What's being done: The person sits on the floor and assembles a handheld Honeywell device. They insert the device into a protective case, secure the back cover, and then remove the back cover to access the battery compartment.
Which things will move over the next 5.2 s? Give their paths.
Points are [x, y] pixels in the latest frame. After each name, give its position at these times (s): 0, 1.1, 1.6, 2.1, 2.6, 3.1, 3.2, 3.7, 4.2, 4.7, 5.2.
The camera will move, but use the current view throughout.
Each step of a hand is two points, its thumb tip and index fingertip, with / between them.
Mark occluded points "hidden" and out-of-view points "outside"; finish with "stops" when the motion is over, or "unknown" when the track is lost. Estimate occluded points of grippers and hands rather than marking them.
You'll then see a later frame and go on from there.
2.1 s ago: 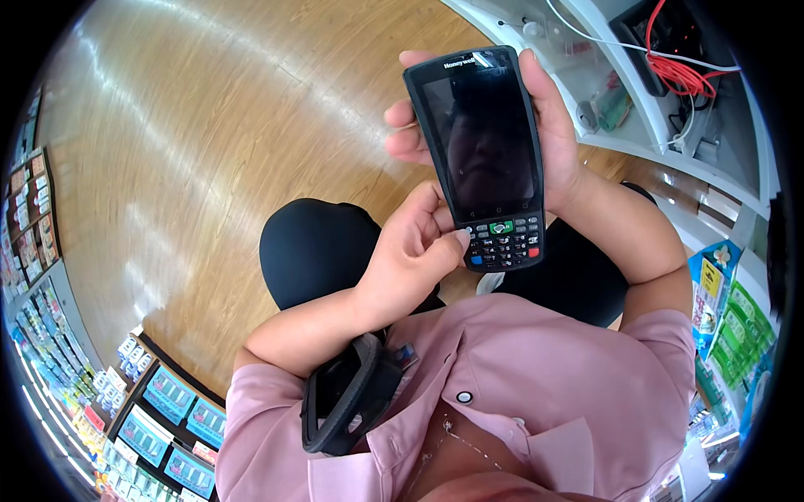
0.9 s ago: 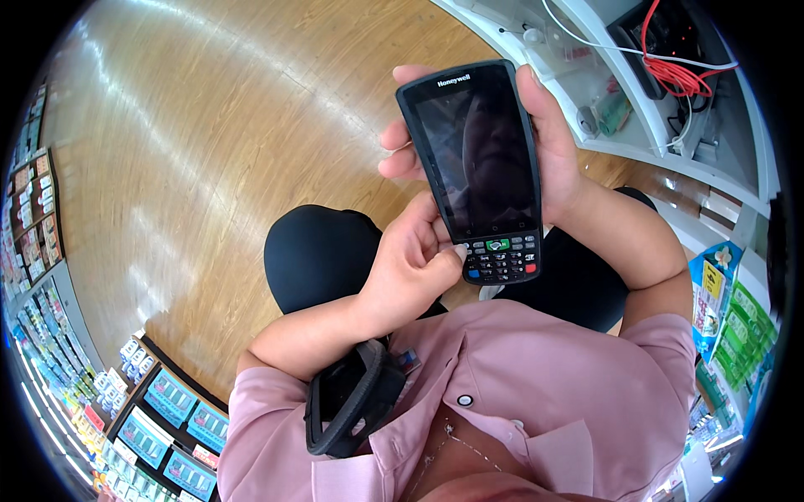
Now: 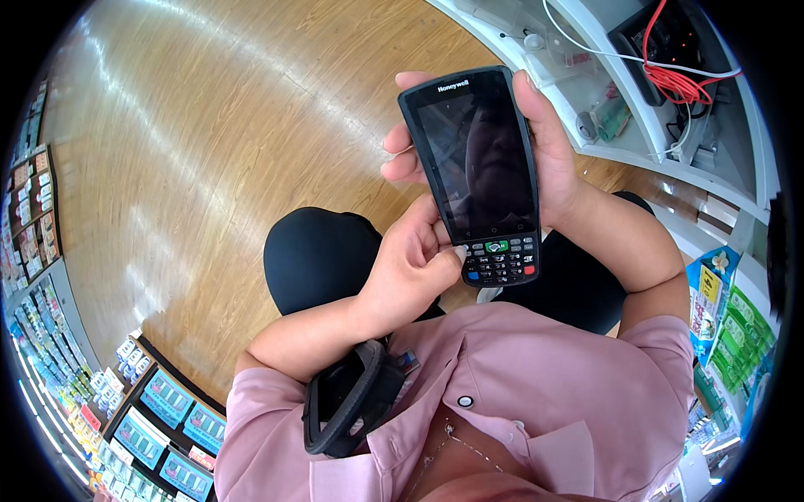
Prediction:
black Honeywell handheld scanner: [477, 176] [474, 181] [468, 189] [343, 186] [262, 125] [281, 31] [273, 13] [331, 51] [336, 111] [430, 143] [445, 102]
black protective case with strap: [352, 398] [352, 398] [352, 398] [352, 398] [308, 336] [382, 242] [444, 120] [594, 50] [622, 53] [623, 69] outside
left hand: [462, 252]/[475, 197] [438, 204]/[469, 183] [408, 193]/[460, 175] [271, 240]/[339, 154] [216, 160]/[260, 103] [236, 53]/[283, 12] [224, 36]/outside [264, 48]/[355, 24] [258, 102]/[365, 83] [375, 101]/[458, 118] [394, 70]/[453, 76]
right hand: [531, 62]/[400, 83] [517, 60]/[393, 92] [514, 63]/[387, 96] [412, 242]/[381, 235] [370, 348]/[348, 292] [390, 234]/[356, 188] [433, 160]/[389, 91] [594, 36]/[546, 16] [584, 3]/[565, 19] [548, 2]/[518, 17] [411, 223]/[392, 240]

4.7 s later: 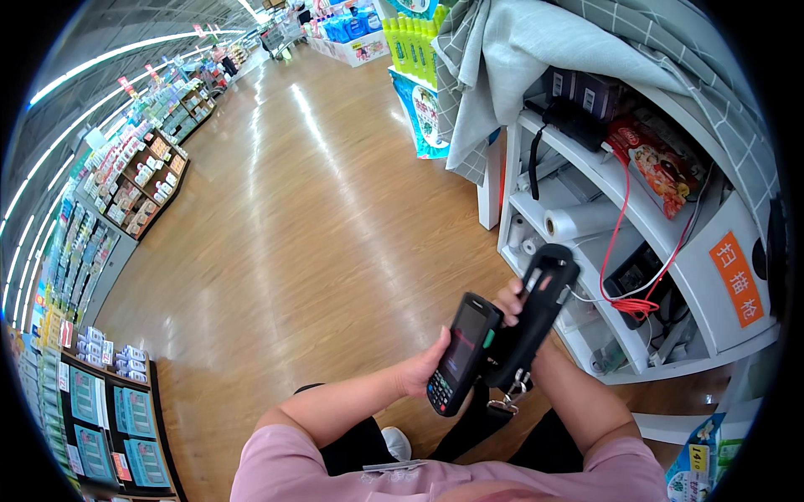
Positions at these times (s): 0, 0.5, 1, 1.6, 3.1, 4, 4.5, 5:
black Honeywell handheld scanner: [462, 354] [473, 331] [476, 404] [451, 411] [444, 377] [449, 303] [443, 313] [444, 305]
black protective case with strap: [533, 314] [500, 278] [494, 376] [461, 384] [434, 360] [448, 257] [473, 304] [439, 300]
left hand: [441, 322]/[484, 344] [452, 310]/[484, 318] [465, 386]/[482, 401] [442, 393]/[452, 406] [432, 357]/[447, 371] [425, 290]/[458, 294] [418, 290]/[466, 297] [417, 290]/[456, 298]
right hand: [541, 275]/[517, 289] [436, 401]/[420, 408] [442, 464]/[466, 463] [444, 475]/[461, 470] [454, 458]/[452, 458] [510, 268]/[500, 255] [499, 358]/[508, 303] [488, 334]/[486, 313]

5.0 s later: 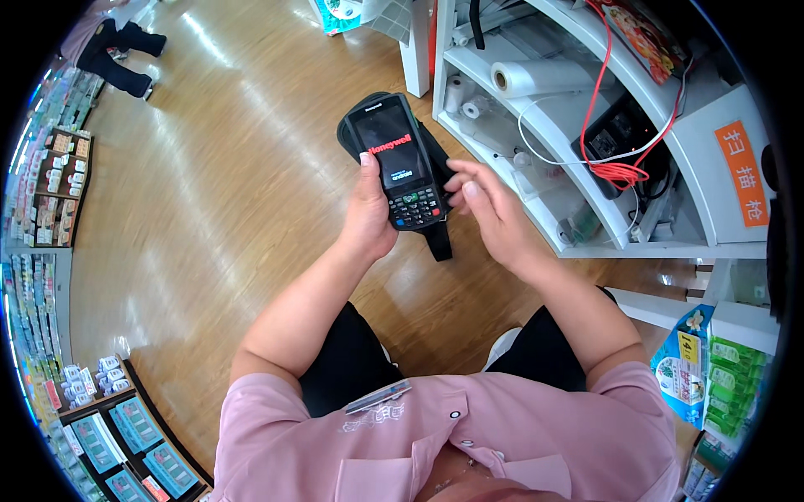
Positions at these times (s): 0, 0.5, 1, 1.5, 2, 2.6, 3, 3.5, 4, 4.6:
black Honeywell handheld scanner: [397, 162] [488, 146] [482, 185] [486, 198] [503, 164] [528, 151] [489, 171] [463, 186] [450, 204] [437, 230]
black protective case with strap: [396, 148] [391, 143] [345, 152] [398, 173] [406, 168] [387, 145] [371, 127] [349, 119] [362, 129] [337, 140]
left hand: [360, 149]/[410, 152] [393, 154]/[375, 120] [344, 149]/[365, 140] [379, 166]/[414, 171] [398, 205]/[441, 173] [377, 175]/[431, 158] [358, 147]/[390, 135] [336, 136]/[370, 127] [353, 146]/[398, 144] [332, 203]/[384, 136]
right hand: [465, 185]/[453, 163] [525, 137]/[482, 141] [515, 162]/[462, 177] [521, 178]/[461, 184] [534, 159]/[490, 168] [548, 153]/[515, 154] [521, 152]/[481, 169] [491, 181]/[475, 174] [463, 206]/[461, 179] [465, 205]/[445, 190]

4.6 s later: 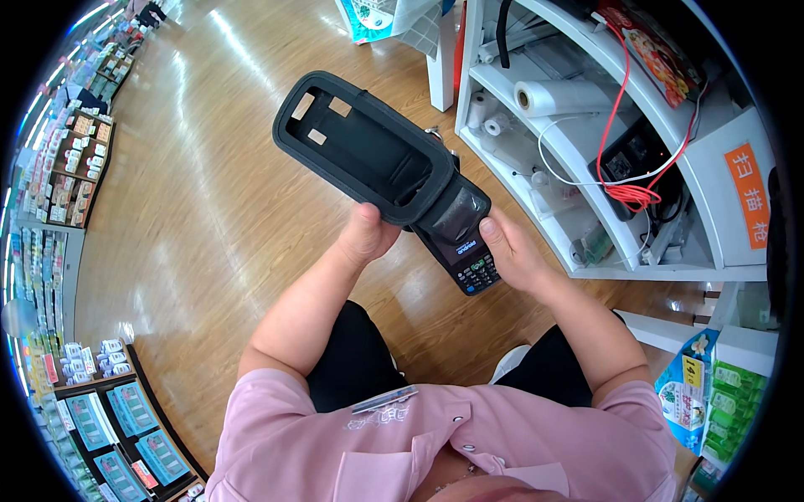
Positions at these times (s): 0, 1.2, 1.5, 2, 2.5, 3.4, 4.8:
black Honeywell handheld scanner: [455, 241] [450, 252] [452, 247] [463, 249] [461, 255] [440, 198] [435, 183]
black protective case with strap: [364, 148] [363, 155] [353, 154] [355, 152] [369, 156] [418, 167] [435, 185]
left hand: [357, 208]/[409, 148] [341, 184]/[419, 141] [341, 183]/[418, 141] [355, 174]/[412, 133] [345, 179]/[412, 133] [375, 159]/[463, 160] [401, 180]/[468, 191]
right hand: [483, 218]/[464, 203] [473, 224]/[448, 232] [481, 212]/[451, 227] [486, 206]/[458, 225] [479, 219]/[458, 226] [497, 187]/[464, 190] [474, 225]/[482, 188]

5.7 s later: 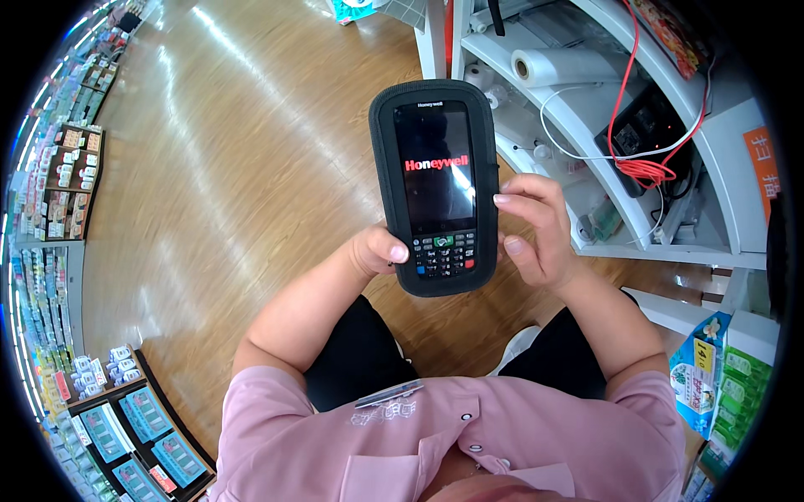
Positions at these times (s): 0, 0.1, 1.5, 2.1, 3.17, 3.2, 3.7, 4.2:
black Honeywell handheld scanner: [436, 188] [439, 195] [438, 200] [438, 201] [437, 201] [437, 203] stops
black protective case with strap: [435, 188] [437, 192] [438, 198] [438, 198] [437, 199] [437, 200] [439, 207] [435, 210]
left hand: [407, 254]/[479, 192] [405, 262]/[476, 201] [396, 272]/[478, 214] [399, 269]/[478, 208] [395, 276]/[470, 201] stops
right hand: [506, 236]/[500, 198] [504, 240]/[501, 201] [501, 248]/[502, 209] [501, 248]/[499, 206] [502, 254]/[501, 212] stops

